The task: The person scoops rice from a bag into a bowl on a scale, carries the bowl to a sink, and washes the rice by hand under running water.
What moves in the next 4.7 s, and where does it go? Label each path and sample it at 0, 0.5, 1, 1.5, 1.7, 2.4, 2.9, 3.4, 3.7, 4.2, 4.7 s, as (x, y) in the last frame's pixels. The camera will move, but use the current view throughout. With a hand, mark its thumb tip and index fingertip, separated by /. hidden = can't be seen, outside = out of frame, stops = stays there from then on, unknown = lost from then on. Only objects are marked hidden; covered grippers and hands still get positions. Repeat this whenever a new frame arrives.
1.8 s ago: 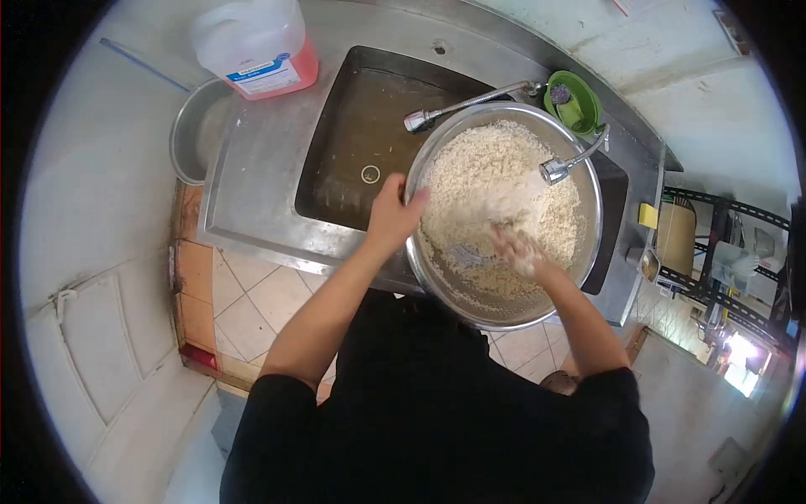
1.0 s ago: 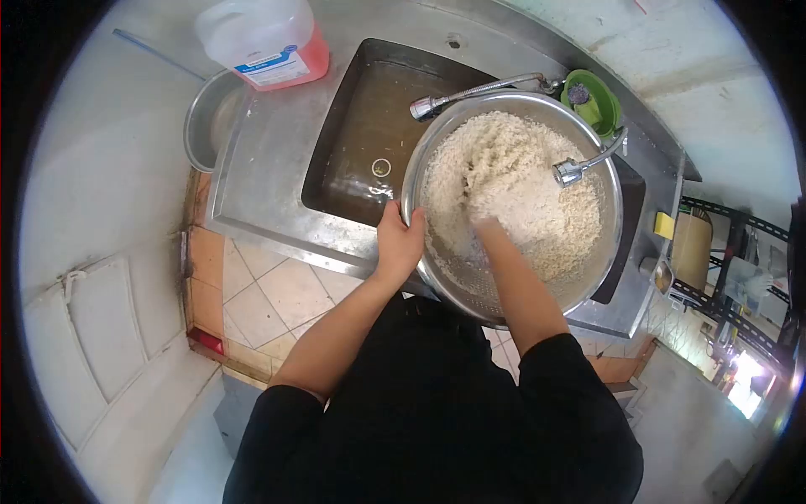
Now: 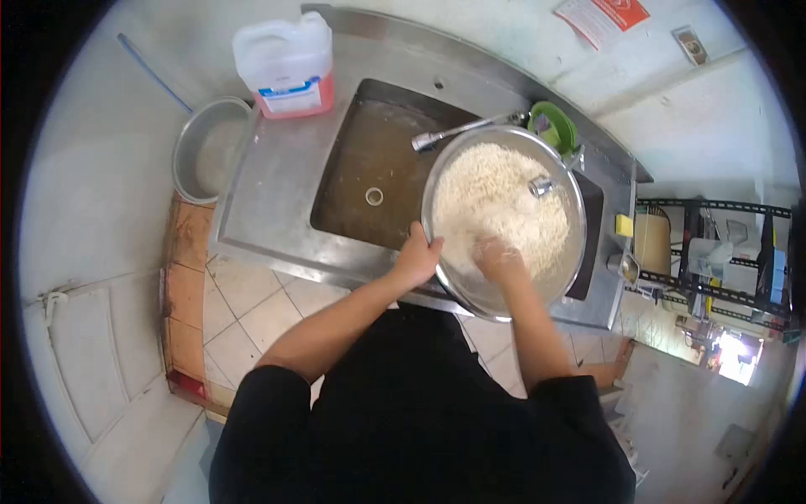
left hand: (439, 233)/(425, 228) (435, 235)/(422, 228) (437, 230)/(427, 231) (442, 225)/(431, 228) (443, 225)/(432, 230) (441, 229)/(426, 226) (438, 230)/(427, 230) (439, 216)/(427, 216) (443, 229)/(430, 225) (447, 235)/(433, 224) (450, 250)/(434, 238)
right hand: (475, 245)/(480, 248) (526, 184)/(531, 173) (496, 223)/(500, 197) (497, 237)/(499, 222) (512, 165)/(516, 162) (464, 198)/(467, 179) (458, 193)/(464, 173) (445, 229)/(459, 203) (458, 192)/(463, 177) (491, 206)/(499, 209) (479, 214)/(484, 203)

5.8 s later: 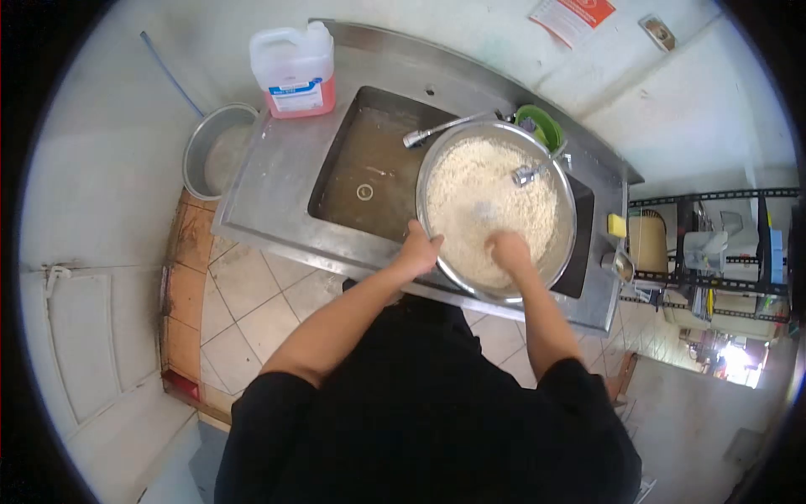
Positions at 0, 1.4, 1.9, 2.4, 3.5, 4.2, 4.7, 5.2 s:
left hand: (441, 233)/(423, 229) (442, 178)/(435, 176) (461, 163)/(451, 155) (433, 176)/(419, 169) (424, 198)/(417, 192) (425, 195)/(417, 193) (436, 202)/(424, 197) (435, 203)/(422, 197)
right hand: (503, 228)/(499, 224) (522, 244)/(529, 244) (541, 227)/(543, 236) (523, 249)/(524, 255) (438, 248)/(462, 232) (431, 233)/(439, 219) (520, 192)/(518, 204) (555, 221)/(554, 217)

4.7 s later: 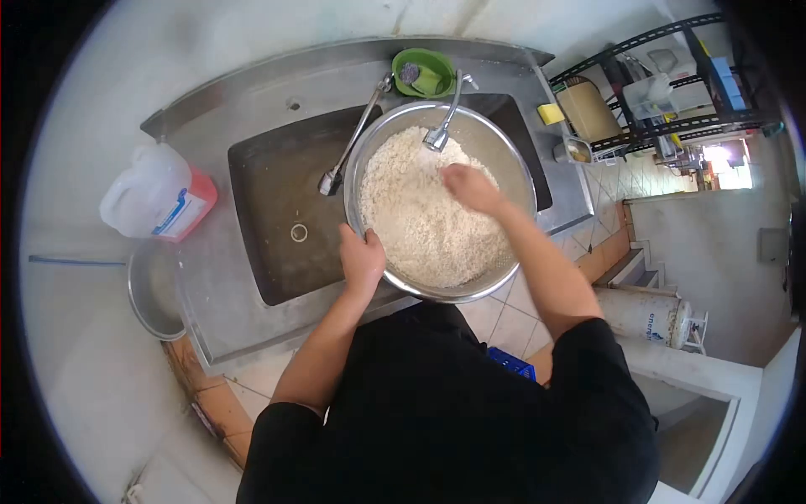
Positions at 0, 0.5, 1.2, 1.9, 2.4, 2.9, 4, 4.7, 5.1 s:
left hand: (369, 225)/(356, 227) (369, 226)/(354, 227) (369, 230)/(360, 225) (381, 222)/(368, 218) (377, 219)/(364, 214) (376, 222)/(362, 214) (377, 221)/(363, 212) (377, 208)/(368, 211) (376, 207)/(366, 207)
right hand: (446, 167)/(450, 176) (495, 169)/(493, 163) (442, 205)/(435, 185) (422, 200)/(424, 185) (638, 57)/(619, 63) (479, 176)/(475, 169) (428, 133)/(418, 130) (398, 184)/(397, 174) (432, 250)/(416, 232)

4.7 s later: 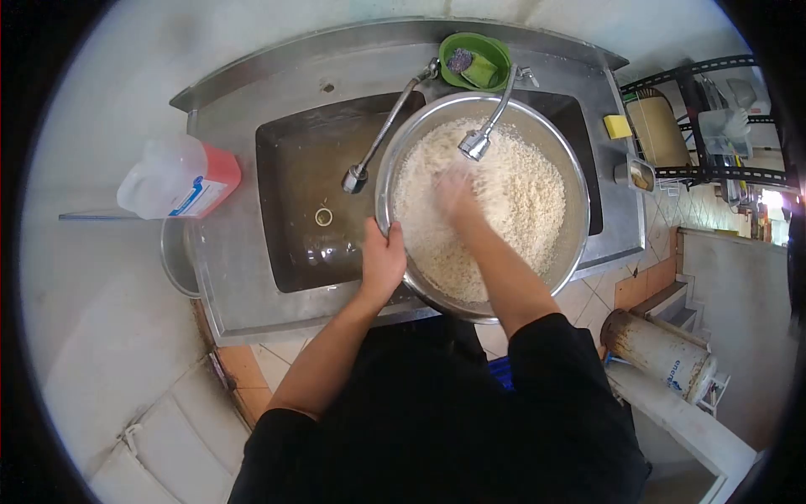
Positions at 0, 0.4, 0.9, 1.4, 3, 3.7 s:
flexible chrome faucet with spray head: (474, 145) (474, 145) (474, 145) (474, 145) (474, 145) (487, 128)
left hand: (396, 220)/(386, 220) (395, 218)/(385, 215) (388, 208)/(373, 201) (415, 146)/(404, 131) (395, 212)/(379, 214) (504, 123)/(488, 133)
right hand: (435, 184)/(436, 172) (454, 270)/(441, 246) (499, 243)/(483, 224) (423, 182)/(426, 165) (520, 212)/(515, 205) (515, 240)/(512, 215)

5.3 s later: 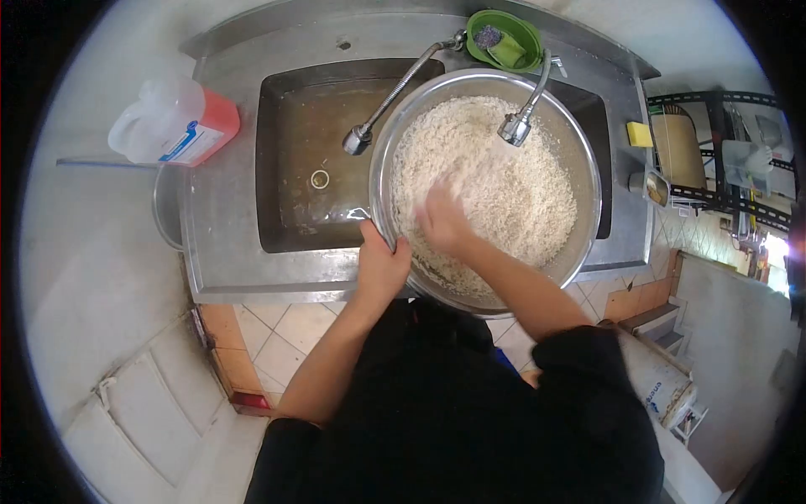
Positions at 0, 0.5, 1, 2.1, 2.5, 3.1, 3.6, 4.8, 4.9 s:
left hand: (398, 232)/(379, 220) (394, 242)/(376, 226) (392, 239)/(371, 226) (386, 237)/(367, 223) (389, 228)/(368, 217) (393, 225)/(369, 215) stops
right hand: (428, 215)/(430, 188) (468, 226)/(458, 209) (449, 216)/(439, 201) (447, 217)/(445, 194) (454, 186)/(457, 185) unknown

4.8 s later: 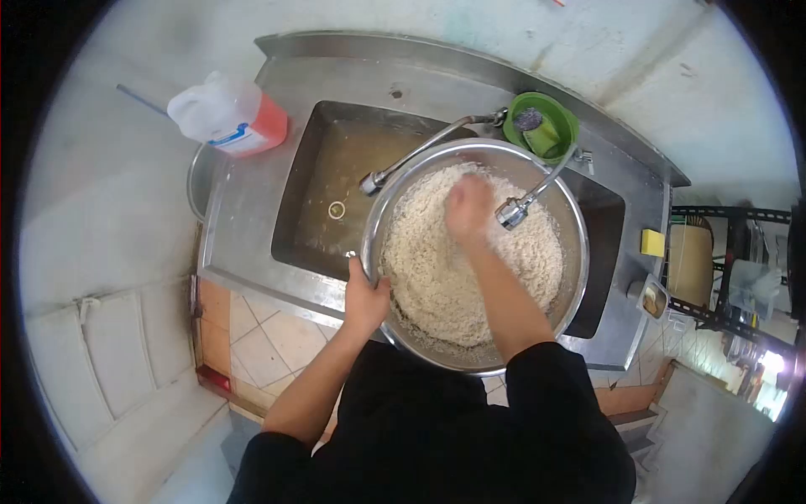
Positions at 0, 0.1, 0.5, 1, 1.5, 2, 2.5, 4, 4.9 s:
large steel colander of rice: (475, 256) (474, 256) (462, 268) (447, 284) (471, 277) (492, 272) (499, 274) (478, 264) (486, 272)
flexible chrome faucet with spray head: (511, 213) (511, 213) (511, 213) (511, 213) (509, 213) (554, 158) (548, 173) (511, 199) (518, 196)
left hand: (384, 274)/(367, 257) (382, 273)/(365, 256) (382, 276)/(359, 243) (407, 313)/(412, 304) (390, 281)/(398, 245) (408, 282)/(405, 256) (437, 279)/(440, 260) (367, 258)/(355, 236) (405, 201)/(404, 176)
right hand: (457, 186)/(461, 181) (437, 214)/(439, 205) (520, 284)/(519, 276) (496, 283)/(496, 265) (519, 202)/(524, 187) (544, 150)/(562, 145) (539, 170)/(553, 160) (516, 182)/(514, 176) (528, 177)/(522, 174)

